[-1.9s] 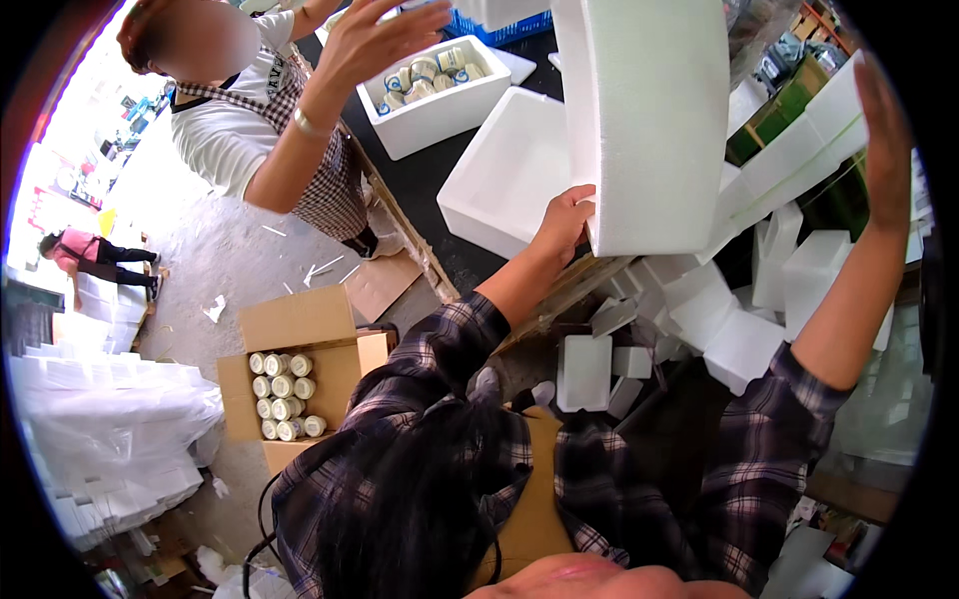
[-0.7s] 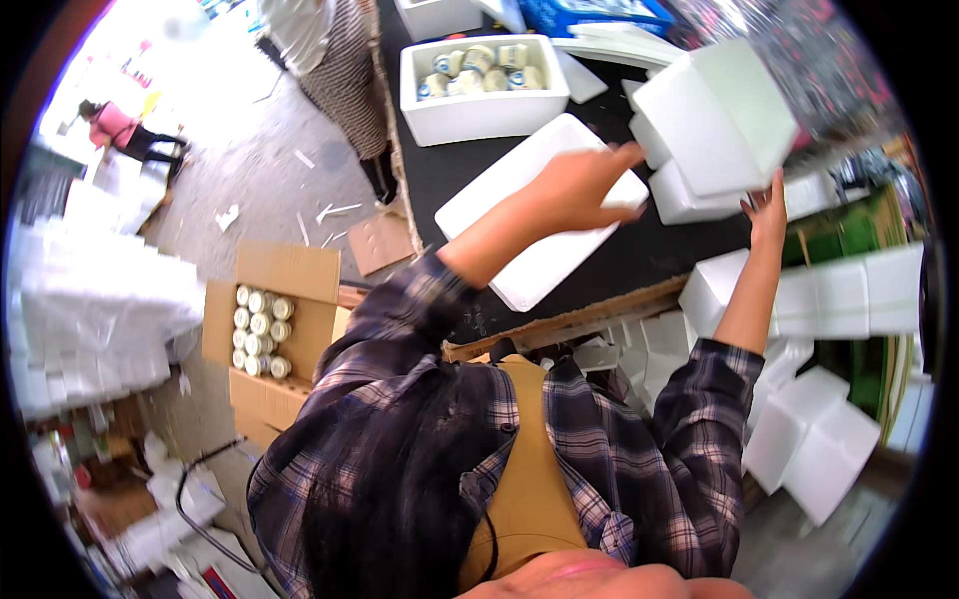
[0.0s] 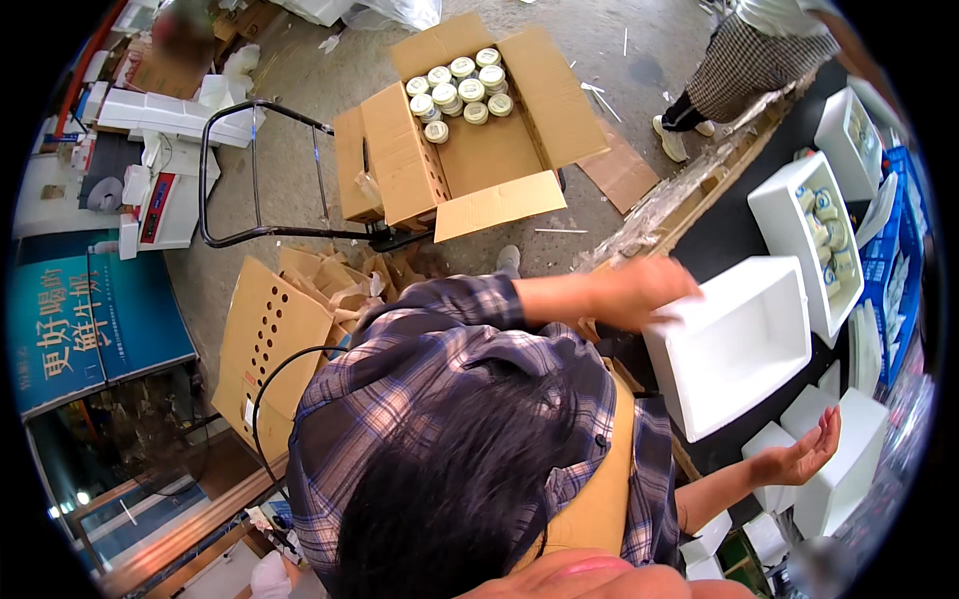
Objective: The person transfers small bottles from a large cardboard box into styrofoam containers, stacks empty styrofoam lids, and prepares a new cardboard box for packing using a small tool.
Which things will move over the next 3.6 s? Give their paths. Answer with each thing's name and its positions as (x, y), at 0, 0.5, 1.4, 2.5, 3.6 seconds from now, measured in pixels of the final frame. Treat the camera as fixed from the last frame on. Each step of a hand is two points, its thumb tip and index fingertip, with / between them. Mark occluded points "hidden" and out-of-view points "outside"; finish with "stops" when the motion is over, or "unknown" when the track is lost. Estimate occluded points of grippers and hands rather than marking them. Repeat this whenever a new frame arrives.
stack of small yogurt bottles: (436, 132) (436, 132) (441, 139) (448, 145) (498, 117)
stack of small yogurt bottles: (501, 105) (501, 105) (514, 115) (492, 128) (523, 113)
left hand: (668, 319)/(691, 295) (455, 125)/(459, 135) (442, 144)/(455, 154) (450, 158)/(462, 163) (502, 131)/(498, 142)
right hand: (821, 434)/(832, 414) (551, 124)/(549, 125) (520, 121)/(527, 129) (506, 138)/(512, 145) (543, 129)/(539, 130)

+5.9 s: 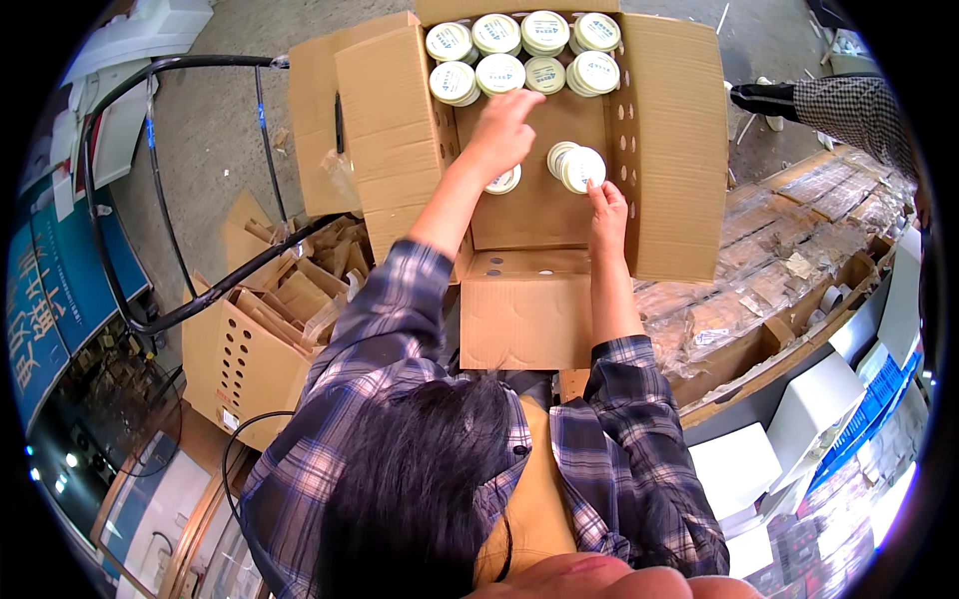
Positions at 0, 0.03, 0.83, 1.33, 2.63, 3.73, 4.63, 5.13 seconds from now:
stack of small yogurt bottles: (503, 178) (503, 178) (511, 186) (729, 511) hidden hidden hidden hidden
stack of small yogurt bottles: (578, 168) (577, 167) (566, 183) (721, 541) hidden hidden hidden hidden
stack of small yogurt bottles: (453, 82) (453, 82) (453, 82) (453, 82) (457, 82) (732, 537) hidden hidden
stack of small yogurt bottles: (499, 75) (499, 75) (499, 75) (499, 75) (505, 76) (717, 534) hidden hidden
left hand: (531, 132)/(535, 104) (514, 135)/(516, 102) (509, 190)/(511, 164) (691, 521)/(749, 517) (450, 74)/(464, 80) (708, 518)/(748, 524) (711, 355)/(725, 315) (488, 63)/(471, 72)
right hand: (590, 179)/(585, 185) (587, 178)/(583, 185) (556, 191)/(579, 160) (691, 537)/(735, 543) (505, 71)/(511, 83) (695, 514)/(729, 522) (725, 484)/(753, 465) (600, 65)/(609, 82)

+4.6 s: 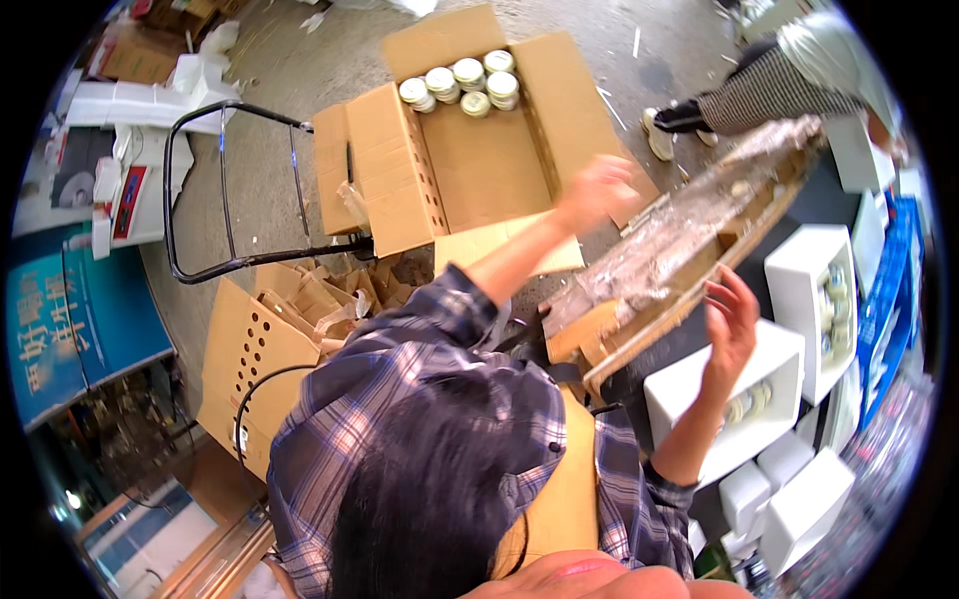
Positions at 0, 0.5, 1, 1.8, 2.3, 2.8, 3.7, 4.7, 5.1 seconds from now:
stack of small yogurt bottles: (415, 94) (415, 94) (418, 102) (798, 409) (774, 398) hidden hidden hidden hidden
stack of small yogurt bottles: (503, 88) (503, 88) (512, 99) (744, 454) (705, 419) hidden hidden hidden hidden
stack of small yogurt bottles: (442, 84) (442, 84) (442, 84) (442, 84) (442, 84) (442, 84) (518, 159) hidden hidden
small yogurt bottle: (475, 103) (475, 103) (475, 103) (475, 103) (475, 103) (475, 103) (627, 171) hidden hidden
left hand: (629, 204)/(628, 177) (450, 103)/(444, 118) (414, 98)/(426, 110) (745, 403)/(800, 364) (732, 409)/(772, 407) (467, 114)/(452, 130) (503, 165)/(515, 152) (732, 380)/(777, 339) (714, 337)/(735, 321)
right hand: (712, 313)/(725, 277) (516, 85)/(535, 103) (518, 96)/(524, 99) (701, 447)/(753, 441) (685, 416)/(725, 396) (638, 220)/(637, 202) (627, 221)/(638, 216) (707, 458)/(728, 458) (684, 432)/(683, 429)

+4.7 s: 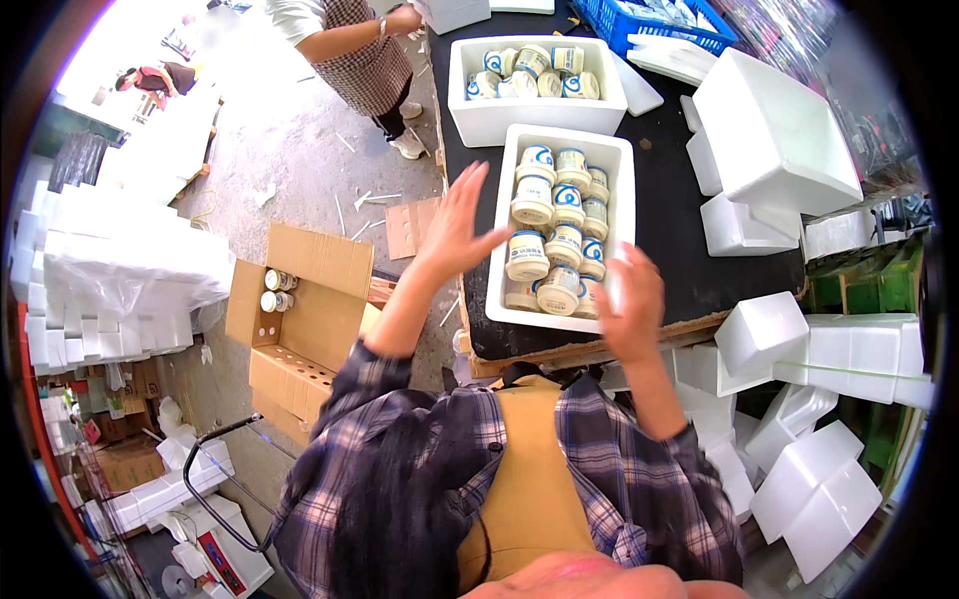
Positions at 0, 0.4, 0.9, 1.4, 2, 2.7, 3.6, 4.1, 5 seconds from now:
white styrofoam box: (562, 228) (569, 229) (553, 111) (541, 108) stops
white styrofoam box: (772, 132) (772, 132) (772, 132) (764, 153) (578, 208) stops
stack of small yogurt bottles: (276, 301) (276, 301) (276, 301) (276, 301) (276, 301) (276, 301) (286, 300) (289, 307) (442, 276)
stack of small yogurt bottles: (279, 280) (279, 280) (279, 280) (279, 280) (279, 280) (279, 280) (297, 273) (301, 283) (608, 239)
left hand: (510, 232)/(481, 166) (480, 233)/(483, 202) (449, 249)/(452, 232) (412, 265)/(414, 250) (337, 378)/(335, 368) (312, 349)/(313, 344) (292, 301)/(296, 304) (291, 301)/(295, 301) (459, 310)/(448, 232)
right hand: (596, 286)/(612, 258) (584, 296)/(592, 291) (544, 145)/(551, 160) (740, 183)/(765, 168) (348, 418)/(313, 388) (167, 403)/(182, 449) (295, 275)/(309, 271) (299, 283)/(310, 270) (611, 279)/(628, 201)

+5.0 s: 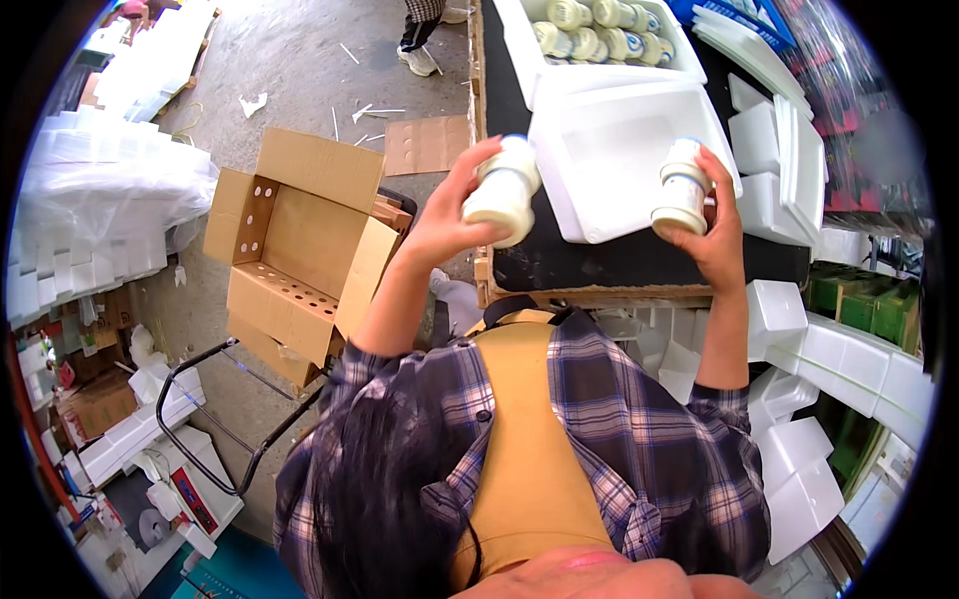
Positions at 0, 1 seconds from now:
stack of small yogurt bottles: (502, 192) (605, 115)
stack of small yogurt bottles: (682, 190) (730, 229)
left hand: (506, 232)/(501, 146) (603, 143)/(608, 82)
right hand: (664, 229)/(695, 158) (726, 257)/(744, 201)

